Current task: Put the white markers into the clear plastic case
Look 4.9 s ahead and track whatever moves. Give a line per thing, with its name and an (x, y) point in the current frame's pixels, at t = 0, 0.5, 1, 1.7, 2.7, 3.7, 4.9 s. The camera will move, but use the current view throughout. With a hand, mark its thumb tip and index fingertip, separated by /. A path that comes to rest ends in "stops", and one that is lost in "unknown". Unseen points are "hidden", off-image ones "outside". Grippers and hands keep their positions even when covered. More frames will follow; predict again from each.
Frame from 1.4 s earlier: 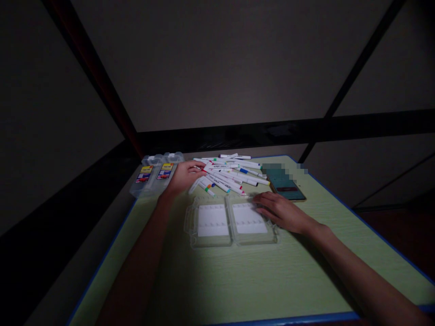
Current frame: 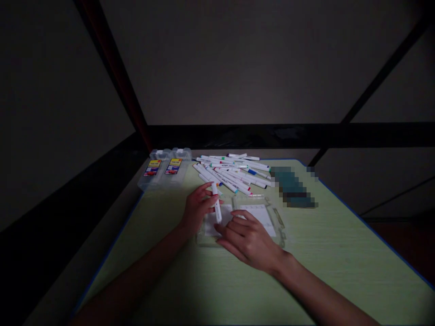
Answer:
white marker with red band: (217, 203) (218, 218) (217, 217) (213, 214) (213, 221) (212, 221) (207, 222)
left hand: (220, 196)/(213, 183) (221, 207)/(217, 188) (220, 205)/(216, 188) (217, 204)/(213, 189) (218, 205)/(212, 191) (211, 207)/(211, 197) (204, 201)/(207, 199)
right hand: (219, 242)/(214, 231) (221, 251)/(214, 240) (218, 250)/(212, 242) (218, 247)/(215, 248) (213, 253)/(223, 252) (213, 248)/(223, 249) (208, 248)/(219, 252)

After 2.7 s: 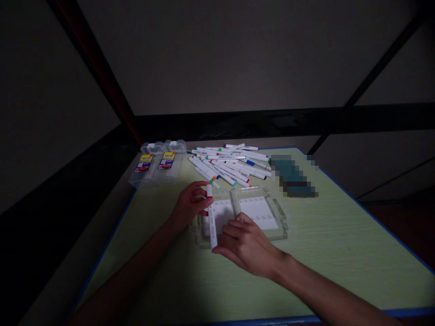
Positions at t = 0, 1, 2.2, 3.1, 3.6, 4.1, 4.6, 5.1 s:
left hand: (216, 200)/(210, 185) (208, 201)/(208, 191) (202, 195)/(205, 193) (201, 197)/(204, 193) (204, 200)/(203, 189) (205, 210)/(206, 191) stops
right hand: (212, 250)/(223, 247) (213, 244)/(223, 244) (207, 245)/(218, 247) (207, 245)/(217, 247) (220, 241)/(212, 218) (220, 244)/(209, 218) stops

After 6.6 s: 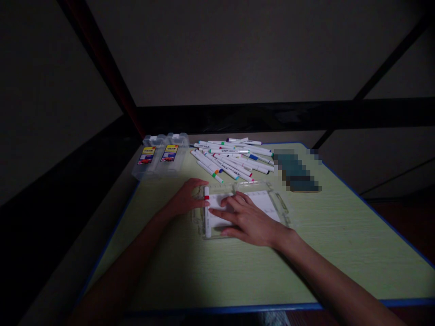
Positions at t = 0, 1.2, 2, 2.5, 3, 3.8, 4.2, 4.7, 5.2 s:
left hand: (207, 204)/(208, 186) (208, 205)/(208, 186) (208, 205)/(206, 187) (208, 205)/(206, 189) (208, 205)/(206, 189) (207, 199)/(205, 187) (202, 185)/(200, 178) (205, 152)/(202, 146) (209, 167)/(208, 163)

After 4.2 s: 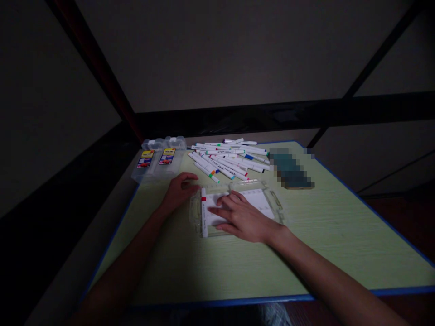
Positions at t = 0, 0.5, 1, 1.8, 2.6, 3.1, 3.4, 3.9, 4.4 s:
left hand: (199, 186)/(197, 179) (200, 154)/(197, 148) (205, 168)/(204, 165) (206, 176)/(211, 174) (208, 179)/(215, 177) (207, 179)/(214, 178) (206, 179)/(212, 179) (205, 178)/(211, 177) (212, 169)/(215, 167)

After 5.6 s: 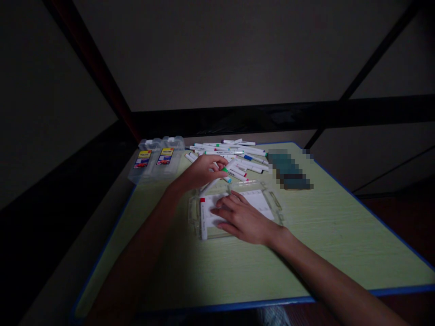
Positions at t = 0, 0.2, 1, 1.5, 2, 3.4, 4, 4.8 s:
white marker with green band: (214, 179) (218, 180) (228, 179) (229, 177) (226, 176) (220, 181) (215, 192) (210, 205)
left hand: (227, 176)/(228, 168) (228, 175)/(227, 169) (236, 168)/(227, 163) (233, 162)/(226, 150) (230, 161)/(224, 150) (221, 159)/(215, 157) (216, 165)/(208, 169) (211, 182)/(204, 183)
right hand: (219, 226)/(212, 214) (219, 219)/(214, 213) (226, 197)/(242, 201) (228, 197)/(244, 201) (229, 195)/(241, 201) (227, 209)/(236, 215) (220, 222)/(229, 225) (213, 230)/(224, 233)

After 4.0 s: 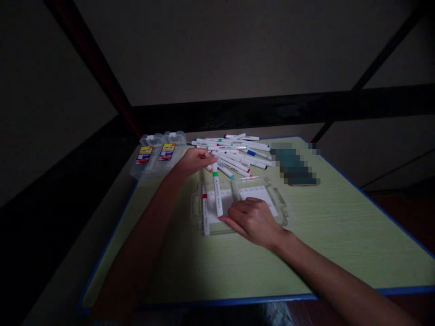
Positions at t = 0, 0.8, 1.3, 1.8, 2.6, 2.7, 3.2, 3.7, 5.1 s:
white marker with green band: (217, 188) (212, 201) (211, 207) (211, 209) stops
left hand: (218, 161)/(210, 165) (212, 178)/(206, 178) (210, 184)/(207, 184) (210, 188)/(208, 187) (210, 189)/(208, 187) (210, 189)/(208, 187) (210, 190)/(208, 187) (210, 190)/(208, 187) (212, 193)/(209, 185)
right hand: (221, 218)/(231, 221) (215, 226)/(226, 229) (214, 230)/(226, 231) (214, 234)/(226, 232) (215, 235)/(213, 227) (215, 235)/(213, 227) (216, 240)/(211, 227) (216, 239)/(212, 229) (218, 241)/(214, 230)

